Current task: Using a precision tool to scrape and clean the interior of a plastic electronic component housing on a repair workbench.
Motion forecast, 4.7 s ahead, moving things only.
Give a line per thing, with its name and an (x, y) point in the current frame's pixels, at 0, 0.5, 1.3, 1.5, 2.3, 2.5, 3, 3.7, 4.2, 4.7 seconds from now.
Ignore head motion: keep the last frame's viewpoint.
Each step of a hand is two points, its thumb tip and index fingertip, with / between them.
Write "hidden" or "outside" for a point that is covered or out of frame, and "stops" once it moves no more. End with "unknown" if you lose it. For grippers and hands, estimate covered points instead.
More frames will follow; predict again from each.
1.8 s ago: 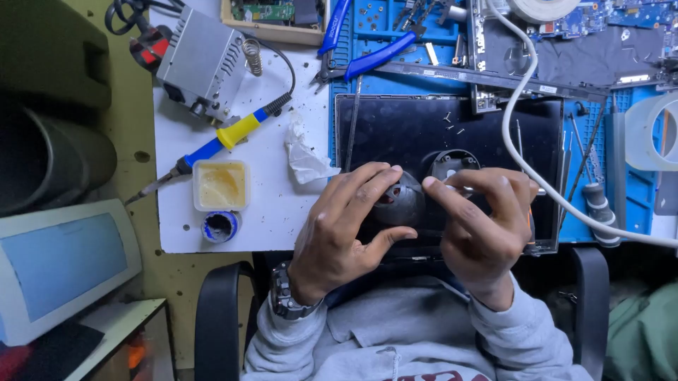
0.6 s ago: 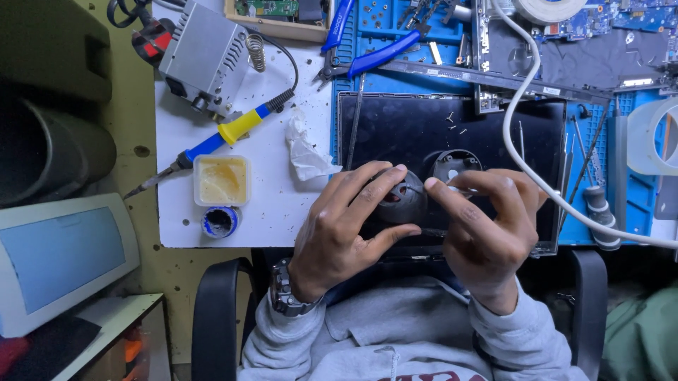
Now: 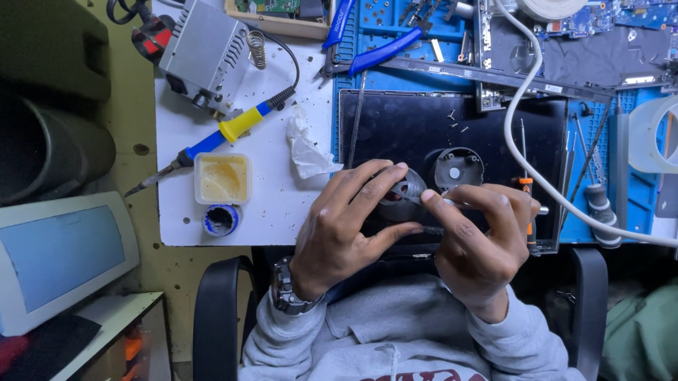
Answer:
metal precision knife: (475, 204) (476, 199) (474, 188) (472, 201) (471, 204) (475, 192) (471, 210) (471, 200) stops
left hand: (420, 225)/(403, 168) (422, 225)/(401, 166) (421, 229)/(393, 168) (420, 229)/(392, 171) (420, 227)/(394, 169) (423, 231)/(396, 170) (418, 225)/(392, 167) (424, 228)/(389, 164) (422, 228)/(387, 165) (428, 230)/(393, 167)
right hand: (470, 218)/(427, 196) (476, 212)/(432, 189) (463, 201)/(431, 180) (468, 201)/(427, 193) (468, 204)/(429, 196) (475, 192)/(432, 180) (453, 210)/(419, 209) (471, 219)/(432, 195) (465, 219)/(431, 195) (468, 214)/(437, 192)

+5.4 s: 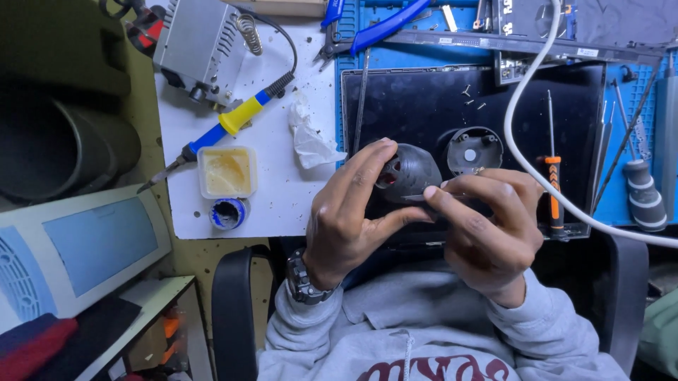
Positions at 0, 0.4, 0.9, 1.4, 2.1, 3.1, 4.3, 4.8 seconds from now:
metal precision knife: (471, 193) (486, 176) (479, 185) (485, 182) (492, 189) (482, 202) (494, 159) (494, 159)
left hand: (429, 213)/(390, 151) (432, 216)/(388, 153) (431, 216)/(389, 150) (433, 215)/(390, 152) (434, 211)/(397, 152) (427, 192)/(400, 146) (430, 204)/(401, 153) (426, 196)/(403, 151)
right hand: (464, 198)/(429, 191) (480, 188)/(442, 169) (477, 191)/(439, 180) (482, 189)/(442, 174) (488, 191)/(442, 179) (469, 203)/(433, 193) (486, 182)/(447, 165) (495, 186)/(445, 160)

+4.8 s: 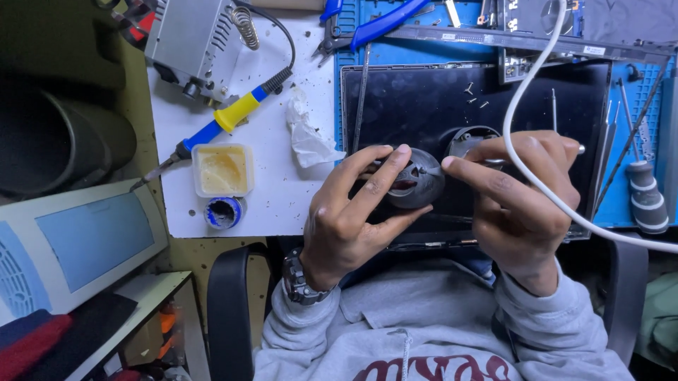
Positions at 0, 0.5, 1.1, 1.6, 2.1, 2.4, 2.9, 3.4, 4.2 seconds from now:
metal precision knife: (498, 161) (488, 201) (495, 178) (486, 192) (492, 198) (485, 207) (484, 209) (487, 192) (500, 177)
left hand: (426, 196)/(404, 151) (427, 197)/(404, 151) (425, 193)/(404, 155) (425, 194)/(402, 153) (424, 194)/(402, 153) (426, 196)/(397, 153) (427, 197)/(396, 152) (427, 197)/(391, 154) (435, 208)/(388, 157)
right hand: (498, 188)/(447, 161) (492, 211)/(442, 190) (498, 204)/(445, 167) (480, 208)/(435, 187) (499, 200)/(442, 183) (475, 212)/(440, 192) (476, 207)/(435, 194) (487, 206)/(441, 182) (492, 175)/(457, 169)

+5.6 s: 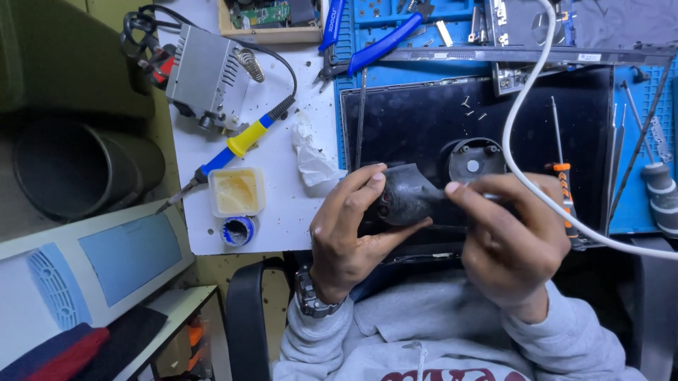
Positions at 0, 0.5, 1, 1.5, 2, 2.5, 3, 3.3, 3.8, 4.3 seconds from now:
metal precision knife: (493, 197) (475, 211) (484, 198) (476, 215) (483, 195) (483, 203) (471, 161) (466, 171) (469, 174) (469, 181)
left hand: (428, 219)/(382, 180) (428, 216)/(380, 182) (427, 219)/(380, 184) (426, 219)/(380, 183) (426, 220)/(379, 185) (424, 219)/(379, 182) (418, 229)/(388, 177) stops
right hand: (495, 205)/(451, 187) (474, 230)/(431, 201) (481, 198)/(440, 186) (469, 230)/(432, 203) (481, 192)/(440, 185) (478, 203)/(439, 192) (465, 177)/(429, 171) (455, 182)/(427, 181) (457, 177)/(428, 178) (457, 182)/(429, 185)

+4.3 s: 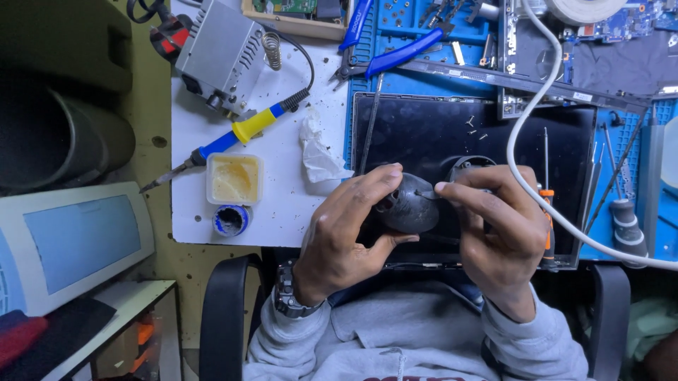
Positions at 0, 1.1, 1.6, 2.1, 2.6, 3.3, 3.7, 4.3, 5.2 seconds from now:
metal precision knife: (479, 192) (487, 194) (486, 216) (486, 215) (488, 208) (468, 242) (480, 234) (472, 237) (461, 246)
left hand: (418, 234)/(399, 180) (418, 230)/(397, 180) (423, 229)/(398, 177) (421, 219)/(401, 176) (421, 221)/(400, 178) (419, 218)/(394, 174) (424, 219)/(390, 178) (422, 212)/(388, 177) (428, 212)/(388, 178)
right hand: (465, 191)/(440, 191) (485, 210)/(442, 187) (494, 229)/(440, 205) (491, 227)/(435, 203) (486, 233)/(439, 197) (446, 242)/(416, 230) (458, 231)/(430, 216) (453, 232)/(426, 220) (441, 246)/(420, 226)

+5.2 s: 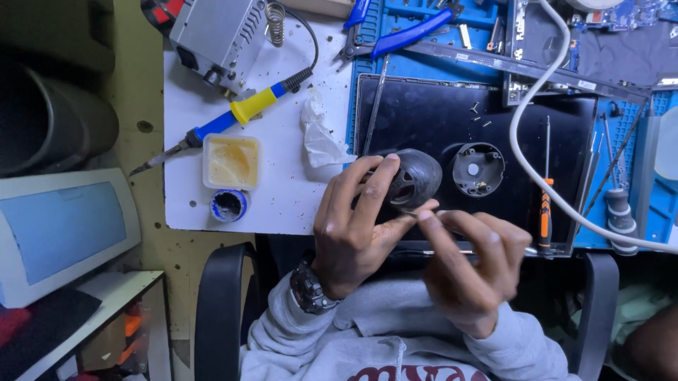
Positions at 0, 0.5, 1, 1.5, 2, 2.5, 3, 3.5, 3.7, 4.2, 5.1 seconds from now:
metal precision knife: (468, 233) (503, 178) (500, 189) (488, 207) (486, 213) (482, 218) (466, 223) (486, 210) (479, 217) (482, 207) (458, 229)
left hand: (433, 199)/(395, 163) (425, 192)/(414, 154) (430, 189)/(405, 153) (433, 189)/(399, 153) (436, 189)/(396, 153) (431, 190)/(393, 151) (437, 193)/(392, 151) (433, 190)/(397, 156) (434, 193)/(396, 154) (432, 191)/(393, 154) (439, 186)/(391, 157)
right hand: (448, 233)/(427, 213) (498, 198)/(459, 176) (496, 209)/(456, 180) (483, 197)/(452, 181) (479, 214)/(455, 186) (475, 216)/(448, 193) (453, 209)/(429, 204) (484, 203)/(449, 186) (471, 224)/(441, 198) (480, 207)/(446, 188) (452, 230)/(423, 210)

